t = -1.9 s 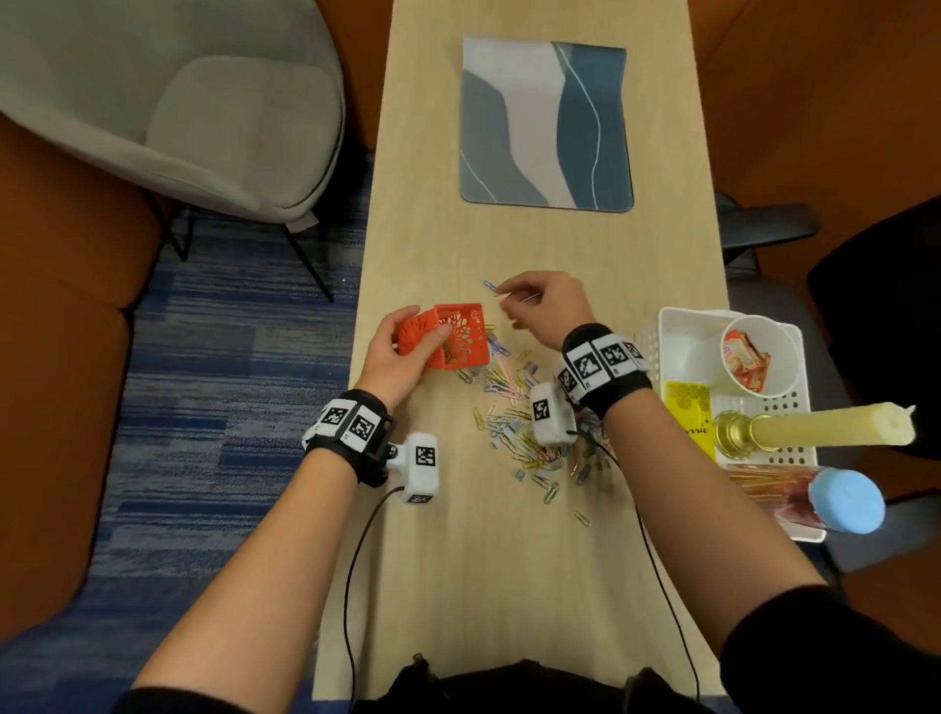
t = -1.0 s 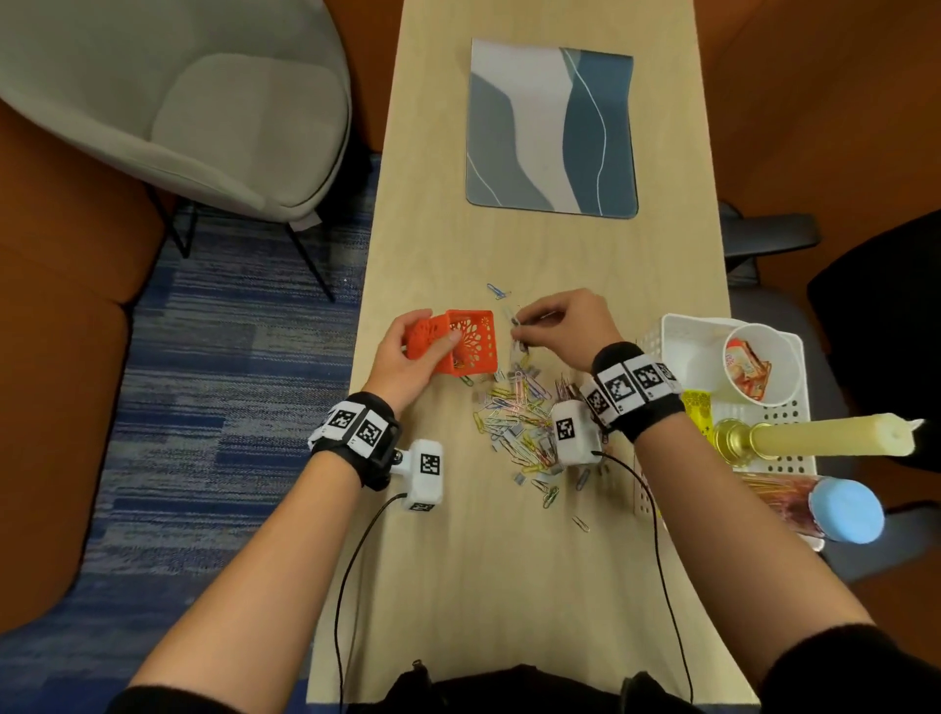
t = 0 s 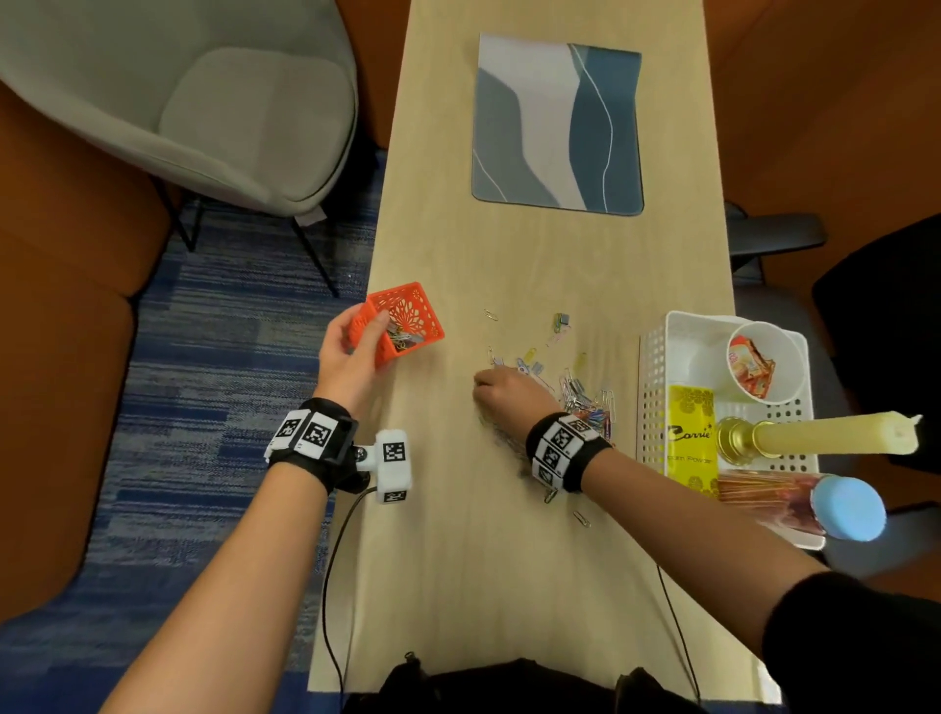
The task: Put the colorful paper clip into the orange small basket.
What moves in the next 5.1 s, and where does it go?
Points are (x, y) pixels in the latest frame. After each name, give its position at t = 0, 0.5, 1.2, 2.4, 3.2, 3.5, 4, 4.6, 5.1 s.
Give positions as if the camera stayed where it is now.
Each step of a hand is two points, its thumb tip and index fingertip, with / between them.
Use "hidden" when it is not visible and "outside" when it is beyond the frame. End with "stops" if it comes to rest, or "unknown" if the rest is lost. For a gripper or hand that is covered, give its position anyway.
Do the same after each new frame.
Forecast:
small orange basket: (401, 322) (485, 358) (474, 370) (462, 436) (458, 457) (443, 452) (501, 433) (485, 424) (514, 422)
colorful paper clips: (566, 397) (539, 432) (528, 431) (533, 443) (530, 441) (526, 433) (560, 484) (539, 440) (558, 487)
left hand: (385, 311)/(369, 307) (481, 347)/(458, 332) (465, 359)/(446, 352) (453, 424)/(430, 415) (450, 445)/(429, 431) (435, 441)/(412, 428) (497, 417)/(476, 405) (476, 411)/(457, 400) (514, 406)/(490, 394)
right hand: (503, 411)/(493, 408) (517, 350)/(515, 347) (539, 392)/(532, 384) (558, 436)/(552, 431) (537, 462)/(546, 413) (546, 437)/(536, 425) (537, 421)/(537, 399) (558, 444)/(556, 429) (548, 418)/(542, 404)

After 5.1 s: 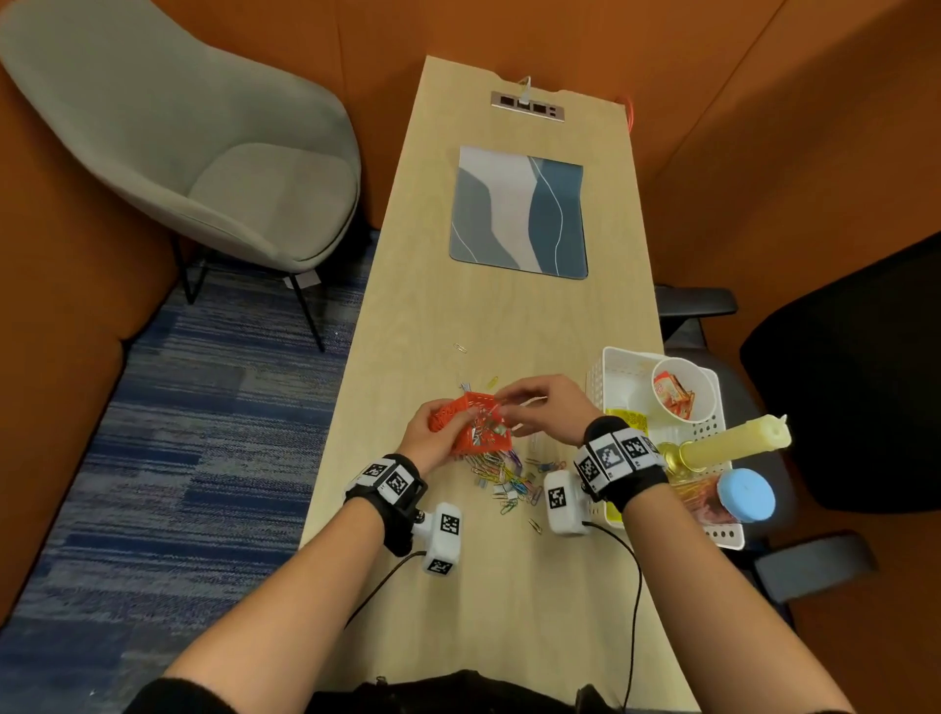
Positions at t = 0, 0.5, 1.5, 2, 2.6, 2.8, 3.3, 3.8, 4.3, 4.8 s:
small orange basket: (475, 424) (430, 419) (414, 416) (405, 426) (448, 426) (420, 423) (397, 429) (434, 425) (371, 425) (411, 431)
colorful paper clips: (509, 471) (485, 442) (481, 443) (483, 433) (501, 458) (495, 450) (480, 435) (495, 458) (509, 440) (490, 456)
left hand: (475, 407)/(456, 402) (424, 405)/(410, 401) (409, 406)/(391, 401) (396, 415)/(379, 410) (443, 411)/(426, 406) (411, 412)/(396, 409) (385, 414)/(370, 414) (427, 408)/(413, 406) (356, 411)/(346, 413) (401, 416)/(387, 414)
right hand: (501, 411)/(497, 402) (491, 463)/(491, 435) (471, 447)/(472, 431) (479, 443)/(473, 443) (477, 394)/(478, 384) (488, 440)/(497, 416) (493, 449)/(490, 449) (458, 404)/(457, 393) (439, 476)/(424, 443) (487, 443)/(481, 435)

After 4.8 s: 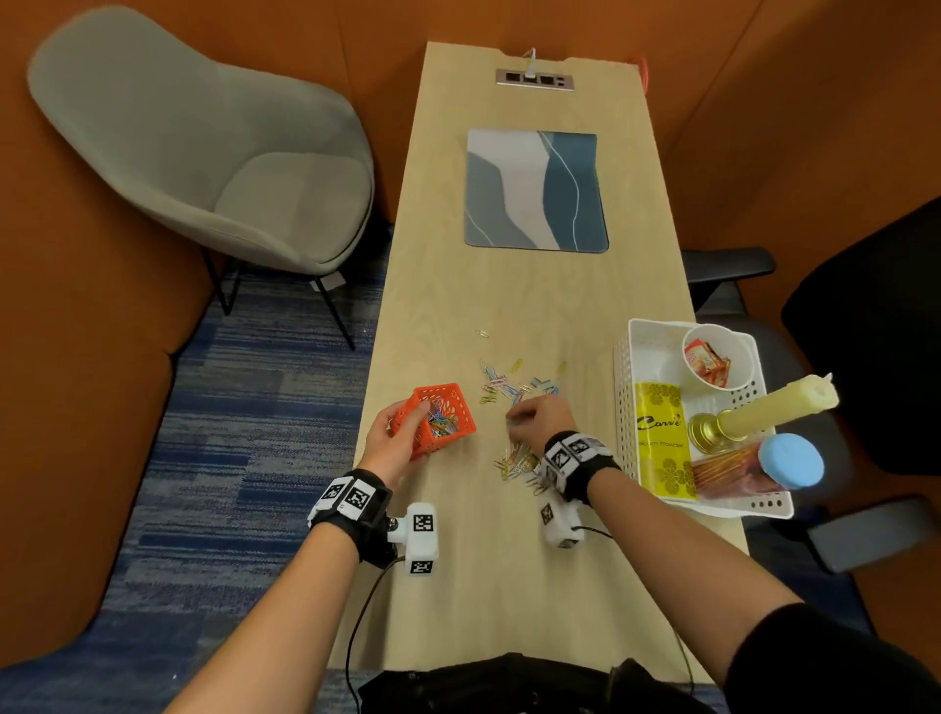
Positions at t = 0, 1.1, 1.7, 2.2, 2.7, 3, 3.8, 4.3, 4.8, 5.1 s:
small orange basket: (438, 418) (453, 362) (440, 355) (444, 367) (466, 404) (499, 412) (482, 430) (502, 432) (479, 436) (472, 433)
colorful paper clips: (519, 439) (524, 443) (535, 457) (526, 458) (531, 454) (538, 457) (531, 455) (546, 471) (531, 452) (525, 451)
left hand: (426, 404)/(414, 403) (441, 350)/(429, 350) (425, 345)/(417, 344) (426, 357)/(419, 356) (452, 389)/(439, 388) (491, 396)/(475, 394) (476, 417)/(459, 410) (498, 417)/(481, 412) (469, 425)/(454, 422) (461, 421)/(445, 420)
right hand: (515, 425)/(508, 418) (513, 383)/(514, 379) (502, 338)/(487, 319) (516, 423)/(515, 391) (538, 428)/(532, 423) (531, 394)/(522, 384) (539, 446)/(541, 437) (527, 427)/(527, 412) (533, 468)/(540, 430) (535, 452)/(534, 444)

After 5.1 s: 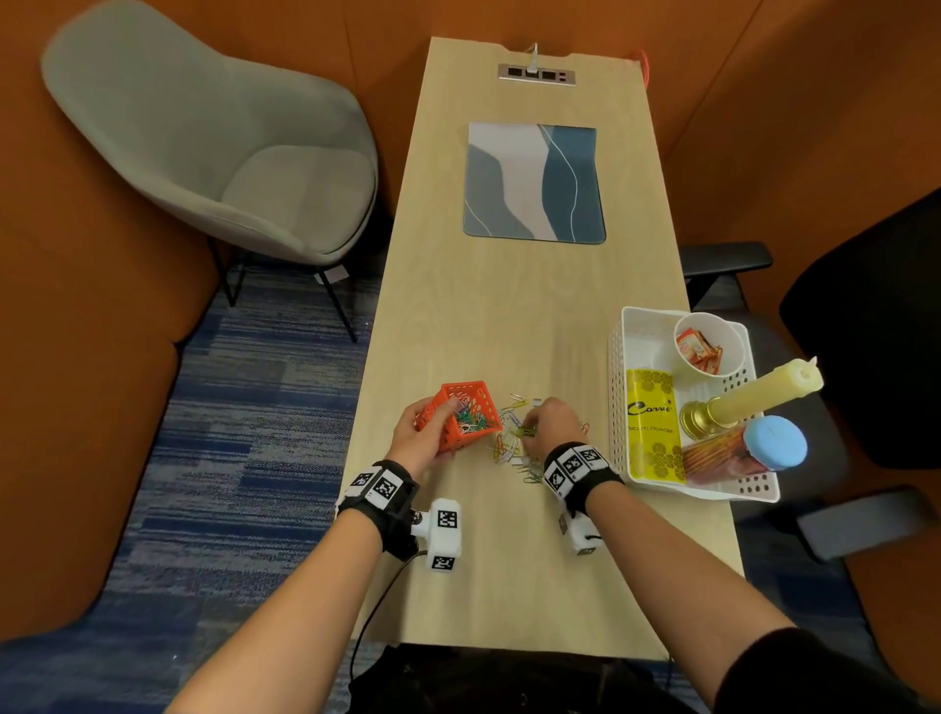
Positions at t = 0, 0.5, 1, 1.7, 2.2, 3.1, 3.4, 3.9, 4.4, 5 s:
small orange basket: (465, 414) (486, 410) (450, 410) (481, 423) (469, 428) (485, 431) (476, 428) (458, 438) (453, 435) (471, 424)
colorful paper clips: (518, 434) (527, 452) (511, 443) (528, 461) (526, 453) (525, 464) (525, 464) (509, 451) (508, 450) (516, 466)
left hand: (453, 401)/(439, 401) (479, 390)/(467, 393) (438, 396)/(425, 398) (473, 406)/(459, 405) (460, 411)/(446, 410) (477, 411)/(462, 411) (470, 412)/(455, 409) (445, 423)/(431, 420) (441, 418)/(429, 417) (462, 406)/(449, 406)
right hand: (527, 435)/(527, 428) (508, 409)/(503, 383) (503, 441)/(503, 402) (512, 404)/(514, 394) (517, 478)/(526, 437) (513, 414)/(515, 403) (574, 409)/(566, 387) (513, 469)/(530, 424) (514, 448)/(519, 442) (491, 402)/(490, 396)

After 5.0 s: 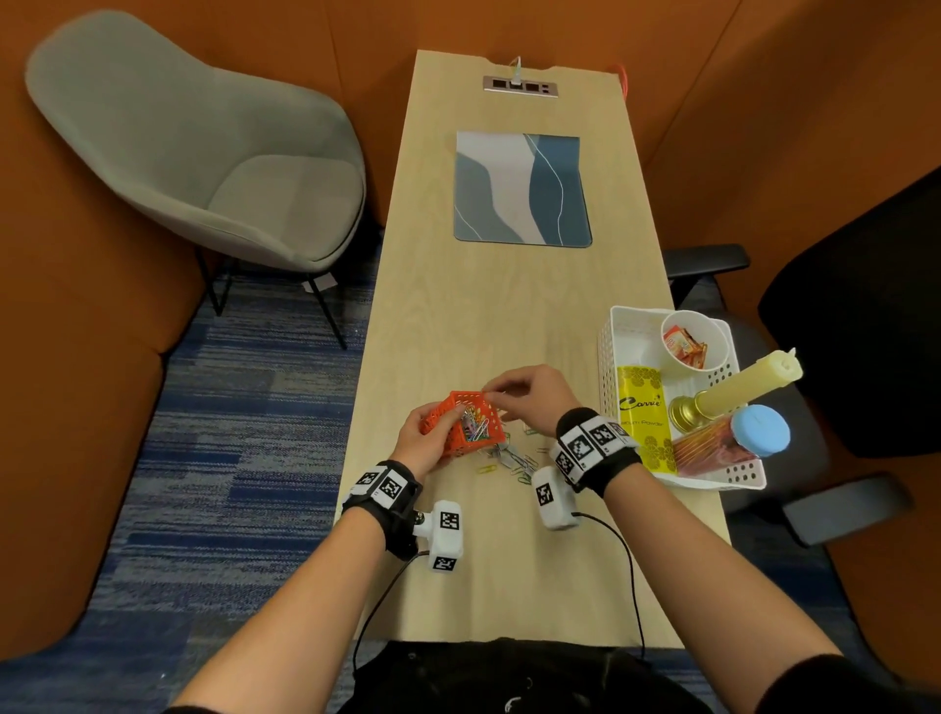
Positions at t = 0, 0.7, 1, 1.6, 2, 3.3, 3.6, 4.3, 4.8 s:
small orange basket: (469, 423) (438, 429) (446, 429) (448, 428) (432, 432) (441, 425) (435, 428) (455, 422) (461, 418)
colorful paper clips: (515, 461) (491, 434) (501, 444) (504, 445) (489, 440) (507, 452) (498, 453) (521, 443) (521, 443)
left hand: (460, 404)/(446, 405) (427, 413)/(414, 414) (437, 412)/(423, 413) (438, 411)/(424, 412) (421, 416)/(408, 418) (430, 412)/(419, 409) (423, 415)/(413, 412) (448, 409)/(434, 404) (453, 404)/(439, 401)
right hand: (488, 399)/(487, 394) (503, 446)/(498, 444) (510, 430)/(512, 423) (511, 444)/(520, 411) (495, 453)/(485, 436) (514, 473)/(476, 418) (512, 443)/(508, 442) (519, 414)/(520, 413) (523, 478)/(558, 439)

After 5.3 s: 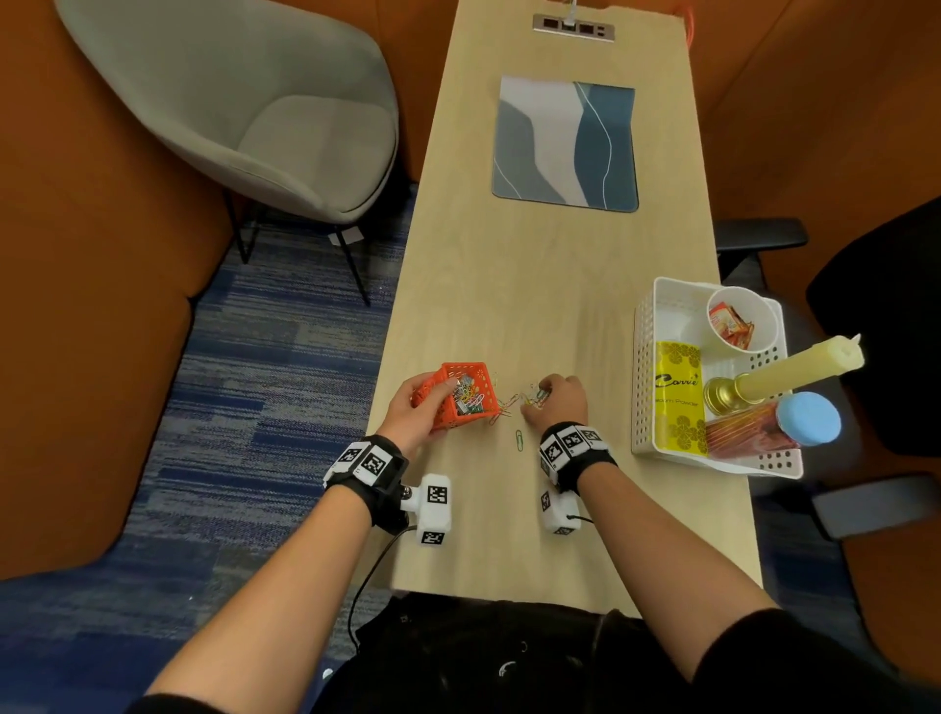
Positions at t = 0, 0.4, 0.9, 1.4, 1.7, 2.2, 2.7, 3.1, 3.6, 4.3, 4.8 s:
small orange basket: (462, 395) (467, 394) (489, 384) (458, 387) (444, 392) (448, 394) (470, 387) (408, 381) (425, 384) (456, 392) (495, 401)
colorful paper clips: (531, 402) (518, 401) (530, 396) (518, 399) (498, 407) (495, 387) (523, 422) (471, 404) (513, 426) (517, 425) (520, 374)
left hand: (452, 379)/(439, 375) (457, 379)/(444, 374) (482, 368)/(469, 363) (452, 372)/(438, 367) (435, 378)/(421, 374) (437, 382)/(424, 378) (463, 370)/(451, 370) (392, 372)/(385, 373) (410, 374)/(400, 372) (444, 380)/(433, 376) (491, 385)/(476, 381)
right hand: (523, 406)/(542, 390) (534, 402)/(535, 395) (536, 377)/(540, 371) (506, 427)/(532, 373) (515, 419)/(502, 404) (520, 387)/(511, 388) (489, 382)/(481, 370) (478, 408)/(476, 376) (520, 454)/(519, 429) (540, 417)/(533, 418) (525, 376)/(528, 370)

